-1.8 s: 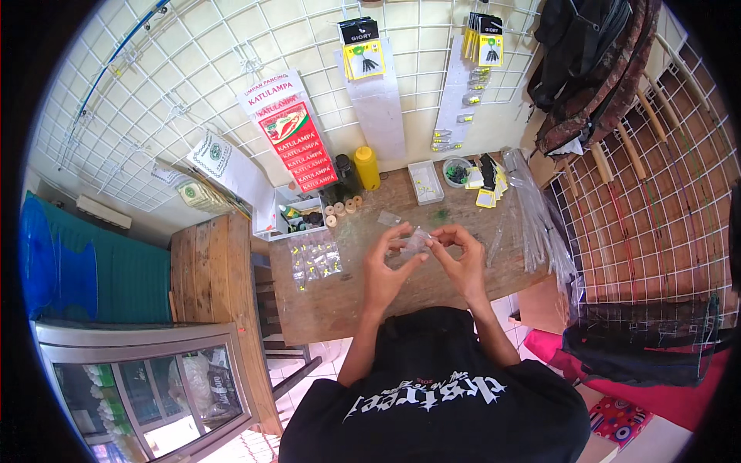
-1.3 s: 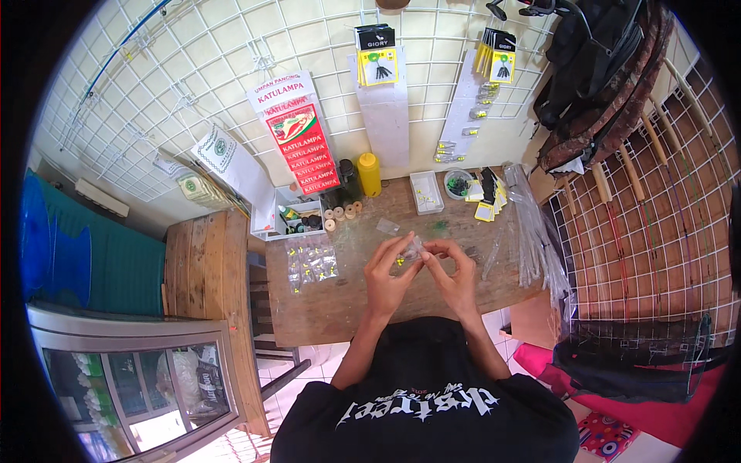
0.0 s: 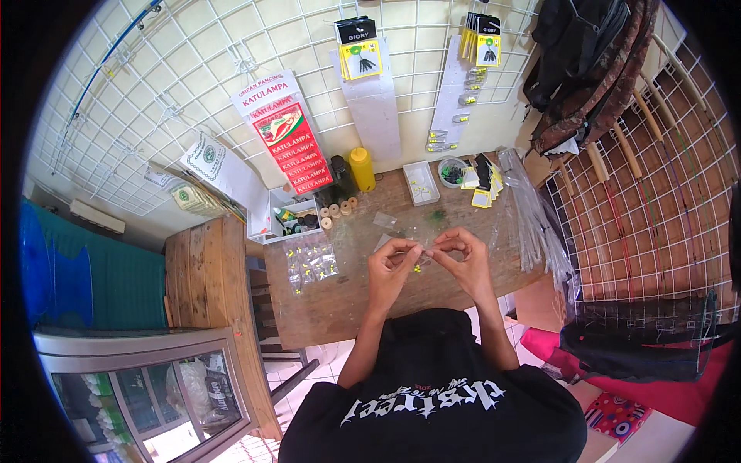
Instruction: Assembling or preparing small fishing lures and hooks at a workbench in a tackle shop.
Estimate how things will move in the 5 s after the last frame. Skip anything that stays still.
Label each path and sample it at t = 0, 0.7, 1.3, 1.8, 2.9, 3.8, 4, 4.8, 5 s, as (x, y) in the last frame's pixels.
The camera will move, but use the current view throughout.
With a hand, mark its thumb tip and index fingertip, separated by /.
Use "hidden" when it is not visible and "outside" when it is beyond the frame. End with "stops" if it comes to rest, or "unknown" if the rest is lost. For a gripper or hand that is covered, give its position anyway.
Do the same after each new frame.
small clear bag with yellow lure: (418, 259) (404, 264) (358, 274) (300, 292) (311, 288) stops
left hand: (418, 250)/(418, 245) (400, 256)/(400, 254) (351, 274)/(350, 273) (307, 283)/(301, 285) (318, 281)/(309, 280) (315, 279)/(303, 278) (315, 279)/(302, 276) (332, 277)/(322, 268) (326, 281)/(314, 272)
right hand: (433, 251)/(438, 242) (411, 253)/(421, 239) (361, 265)/(365, 258) (347, 289)/(348, 284) (409, 276)/(408, 268) (344, 281)/(334, 267) (343, 284)/(333, 270) (353, 289)/(336, 274) (354, 289)/(335, 274)

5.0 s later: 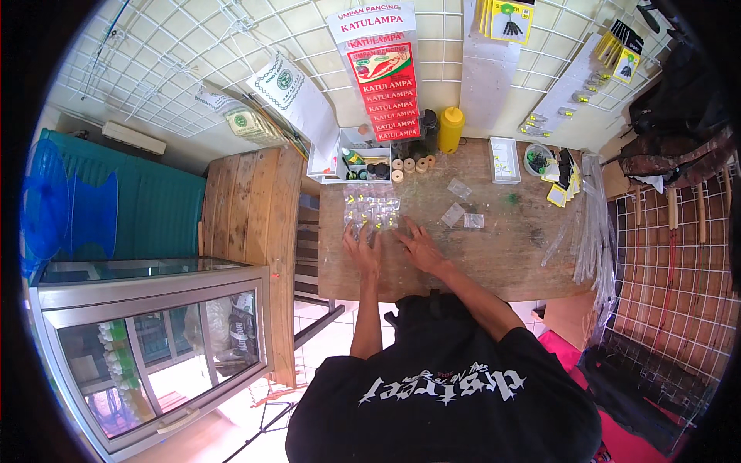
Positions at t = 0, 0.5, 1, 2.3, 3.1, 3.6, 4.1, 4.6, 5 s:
left hand: (380, 235)/(370, 224) (361, 235)/(348, 229) (347, 232)/(342, 232) (371, 238)/(357, 234) (383, 209)/(374, 205) (385, 209)/(377, 206) (389, 209)/(381, 204) (438, 239)/(431, 222) (451, 255)/(444, 220)
right hand: (407, 250)/(392, 230) (415, 251)/(402, 227) (420, 251)/(409, 225) (420, 252)/(408, 227) (420, 251)/(409, 227) (421, 252)/(409, 226) (420, 251)/(410, 226) (489, 224)/(486, 213) (510, 176)/(508, 167)

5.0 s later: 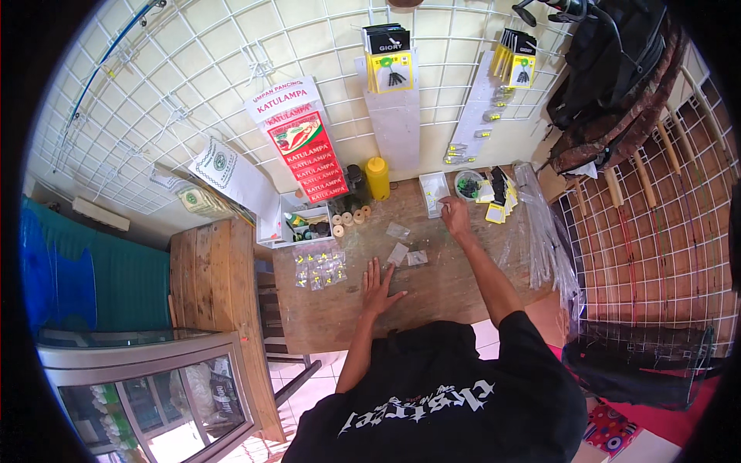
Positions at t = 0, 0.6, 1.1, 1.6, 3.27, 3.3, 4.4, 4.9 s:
hook rig with yellow bead: hidden hidden hidden (438, 193) (433, 234) (434, 232) (418, 255) (420, 258)
right hand: (444, 208)/(440, 200) (429, 197)/(427, 194) (430, 198)/(431, 196) (435, 193)/(437, 191) (431, 240)/(430, 230) (433, 239)/(432, 230) (423, 262)/(422, 243) (427, 262)/(428, 254)

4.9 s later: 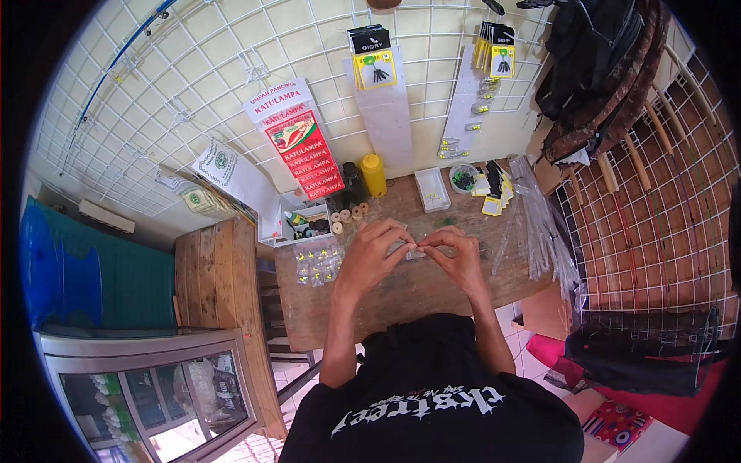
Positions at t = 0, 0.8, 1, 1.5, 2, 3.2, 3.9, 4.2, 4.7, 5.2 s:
hook rig with yellow bead: (417, 247) (419, 253) (415, 244) (410, 249) (408, 245) (408, 241) (416, 242) (422, 239) (418, 246) (396, 239)
left hand: (411, 249)/(407, 242) (414, 246)/(411, 232) (411, 244)/(411, 237) (408, 242)/(406, 240) (404, 238)/(402, 235) (395, 236)/(384, 231) (380, 232)/(368, 219) (400, 244)/(399, 234) (415, 258)/(413, 248) (392, 248)/(393, 245)
right hand: (424, 251)/(425, 243) (419, 245)/(415, 244) (418, 247)/(414, 245) (414, 253)/(415, 250) (413, 254)/(413, 248) (417, 250)/(418, 246) (423, 247)/(424, 241) (427, 256)/(423, 247) (429, 257)/(426, 248) (452, 209)/(453, 201)

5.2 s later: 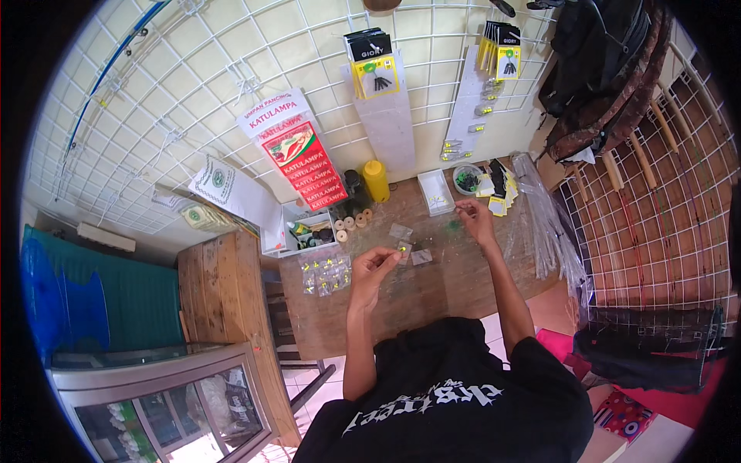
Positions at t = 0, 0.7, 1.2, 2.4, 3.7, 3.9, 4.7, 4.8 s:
hook rig with yellow bead: (403, 248) (381, 256) (374, 246) (408, 259) (416, 271) stops
left hand: (399, 258)/(400, 254) (375, 264)/(376, 261) (373, 255)/(375, 251) (404, 266)/(408, 260) (413, 278)/(414, 276) (414, 278)/(411, 271) (399, 278)/(396, 273) (400, 281)/(397, 276)
right hand: (457, 211)/(457, 203) (433, 203)/(434, 200) (431, 204)/(432, 202) (413, 257)/(410, 254) (421, 270)/(419, 264) (422, 270)/(421, 265) (420, 279)/(416, 264) (418, 282)/(411, 262)

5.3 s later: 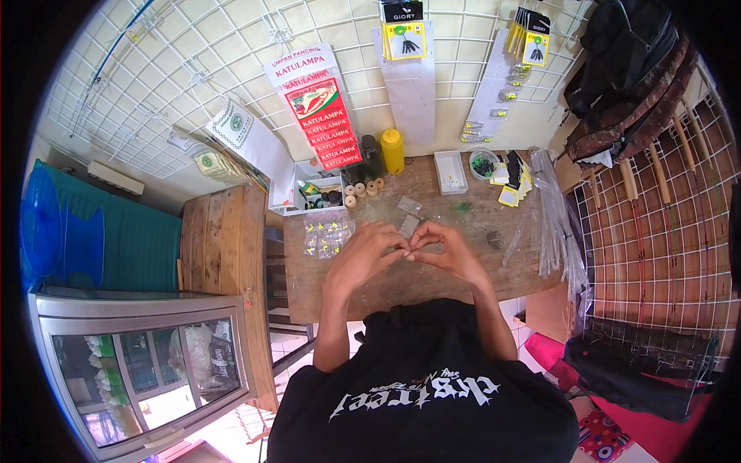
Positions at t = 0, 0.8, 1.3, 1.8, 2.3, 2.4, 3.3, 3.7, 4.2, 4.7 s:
hook rig with yellow bead: (410, 251) (415, 240) (425, 247) (422, 240) (421, 245) (421, 247) (450, 249) (458, 250) (461, 229) (474, 215)
left hand: (403, 256)/(403, 250) (376, 243)/(375, 239) (418, 242)/(419, 232) (418, 243)/(418, 240) (421, 244)/(414, 233) (421, 246)/(411, 228) (447, 246)/(427, 223) (449, 247)/(431, 227) (443, 231)/(435, 210) (469, 223)/(472, 207)
right hand: (412, 261)/(413, 243) (421, 246)/(421, 240) (427, 241)/(423, 241) (422, 248)/(423, 244) (423, 252)/(426, 244) (426, 256)/(428, 249) (459, 262)/(461, 255) (470, 258)/(470, 253) (480, 234)/(481, 230) (479, 220)/(479, 213)

